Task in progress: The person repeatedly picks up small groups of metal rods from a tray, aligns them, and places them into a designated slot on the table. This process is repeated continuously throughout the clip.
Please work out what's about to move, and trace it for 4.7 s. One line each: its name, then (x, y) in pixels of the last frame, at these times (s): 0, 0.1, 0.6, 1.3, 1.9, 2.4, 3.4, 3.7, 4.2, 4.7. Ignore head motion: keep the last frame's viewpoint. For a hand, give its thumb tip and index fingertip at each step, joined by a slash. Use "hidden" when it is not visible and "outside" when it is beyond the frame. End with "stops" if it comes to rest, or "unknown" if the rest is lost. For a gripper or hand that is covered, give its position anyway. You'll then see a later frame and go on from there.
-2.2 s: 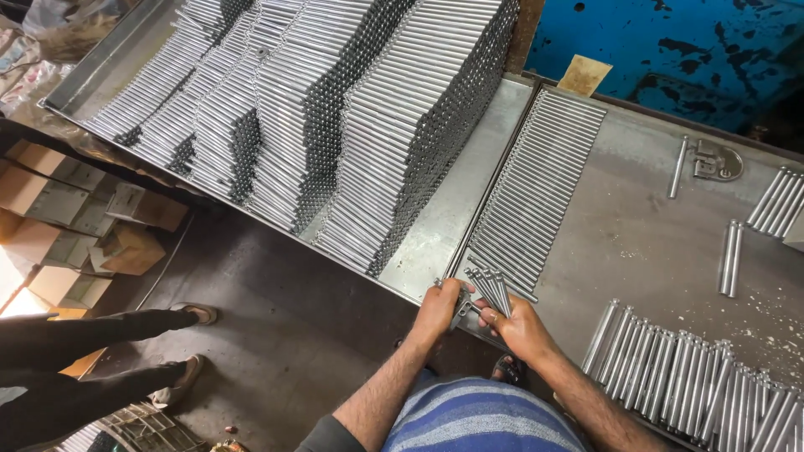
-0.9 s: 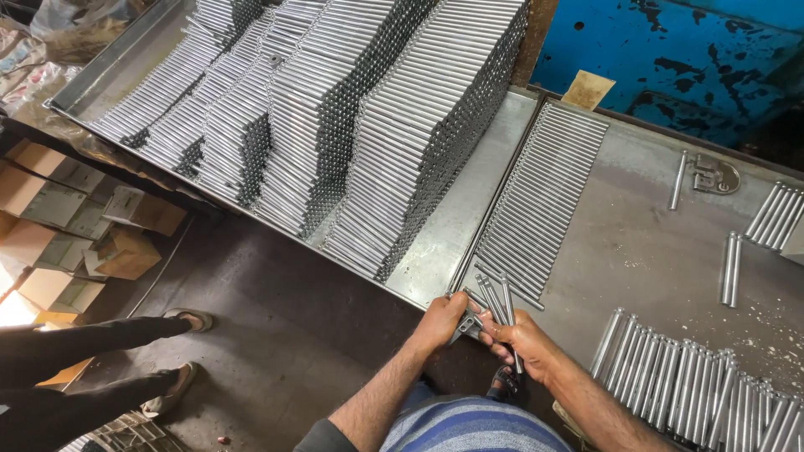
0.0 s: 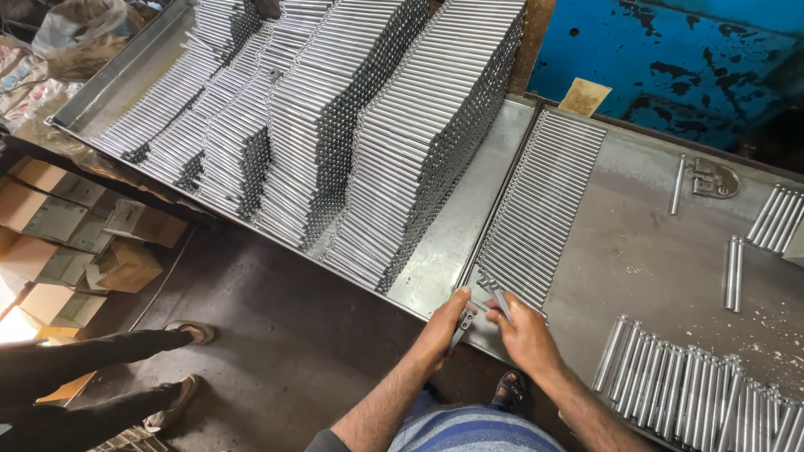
metal snap gauge: (462, 326) (465, 325) (452, 329) (462, 332) (464, 328) (447, 323) (420, 296) (419, 296) (425, 297) (472, 324)
bunch of steel rods: (499, 300) (490, 308) (489, 305) (506, 310) (484, 319) (485, 303) hidden hidden hidden hidden
bunch of steel rods: (626, 362) (626, 362) (626, 362) (626, 362) (626, 362) (626, 362) (626, 362) (625, 344) (617, 350) (608, 316)
left hand: (461, 288)/(475, 312) (462, 297)/(480, 310) (453, 286)/(465, 314) (463, 295)/(474, 315) (465, 293)/(475, 307) (448, 286)/(460, 314) (425, 272)/(443, 279) (424, 273)/(443, 280) (427, 272)/(446, 278) (473, 296)/(488, 302)
right hand: (489, 310)/(491, 308) (481, 322)/(478, 322) (503, 323)/(500, 311) (494, 318)/(494, 319) (483, 323)/(478, 319) (494, 323)/(495, 302) (602, 364)/(632, 340) (589, 332)/(637, 349) (617, 324)/(616, 327) (604, 309)/(606, 299)

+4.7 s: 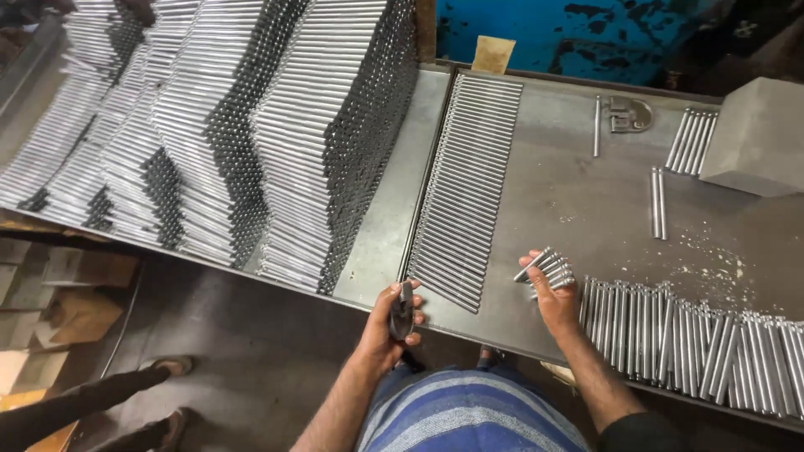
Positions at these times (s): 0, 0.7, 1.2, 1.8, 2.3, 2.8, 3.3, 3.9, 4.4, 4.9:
metal snap gauge: (402, 311) (423, 311) (394, 323) (405, 334) (391, 331) (386, 326) (359, 327) (358, 325) (400, 312) (403, 312)
bunch of steel rods: (546, 270) (456, 287) (443, 291) (449, 309) (435, 296) (450, 315) (502, 290) (511, 295) (508, 298) (473, 305)
left hand: (396, 284)/(417, 285) (431, 273)/(435, 295) (392, 283)/(410, 306) (409, 300)/(421, 311) (395, 291)/(409, 310) (390, 294)/(408, 307) (358, 284)/(383, 309) (356, 282)/(384, 306) (405, 276)/(404, 283) (407, 274)/(405, 282)
right hand: (532, 267)/(533, 257) (448, 307)/(448, 311) (443, 304)/(443, 296) (425, 328)/(428, 336) (429, 312)/(429, 299) (436, 328)/(438, 329) (481, 312)/(483, 292) (489, 323)/(492, 293) (487, 323)/(490, 299) (450, 301)/(447, 296)

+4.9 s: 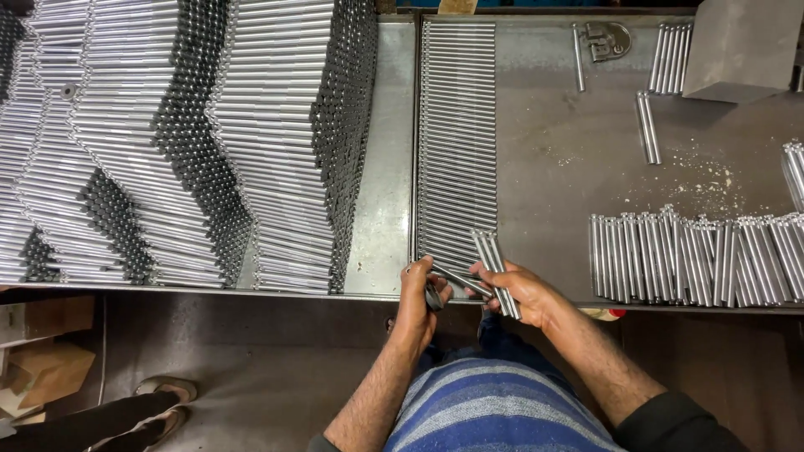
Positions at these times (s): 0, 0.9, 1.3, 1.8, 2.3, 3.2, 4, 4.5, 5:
metal snap gauge: (432, 296) (443, 291) (438, 289) (442, 296) (453, 292) (442, 300) (465, 297) (458, 293) (439, 294)
bunch of steel rods: (495, 270) (497, 236) (483, 254) (468, 278) (669, 133) (474, 270) (552, 191) (466, 273) (448, 281)
single steel rod: (460, 279) (605, 162) stops
single steel rod: hidden hidden hidden hidden hidden (452, 278) (648, 132) stops
left hand: (430, 256)/(424, 264) (437, 248)/(449, 263) (433, 250)/(447, 263) (447, 262)/(458, 274) (443, 258)/(465, 275) (441, 250)/(446, 267) (451, 255)/(476, 275) (453, 248)/(467, 268) (418, 246)/(451, 268)
right hand: (477, 273)/(470, 268) (496, 258)/(495, 248) (471, 273)/(469, 268) (452, 294)/(451, 288) (646, 153)/(646, 144) (466, 280)/(465, 279) (564, 213)/(563, 191) (473, 277)/(462, 277) (465, 288)/(454, 287)

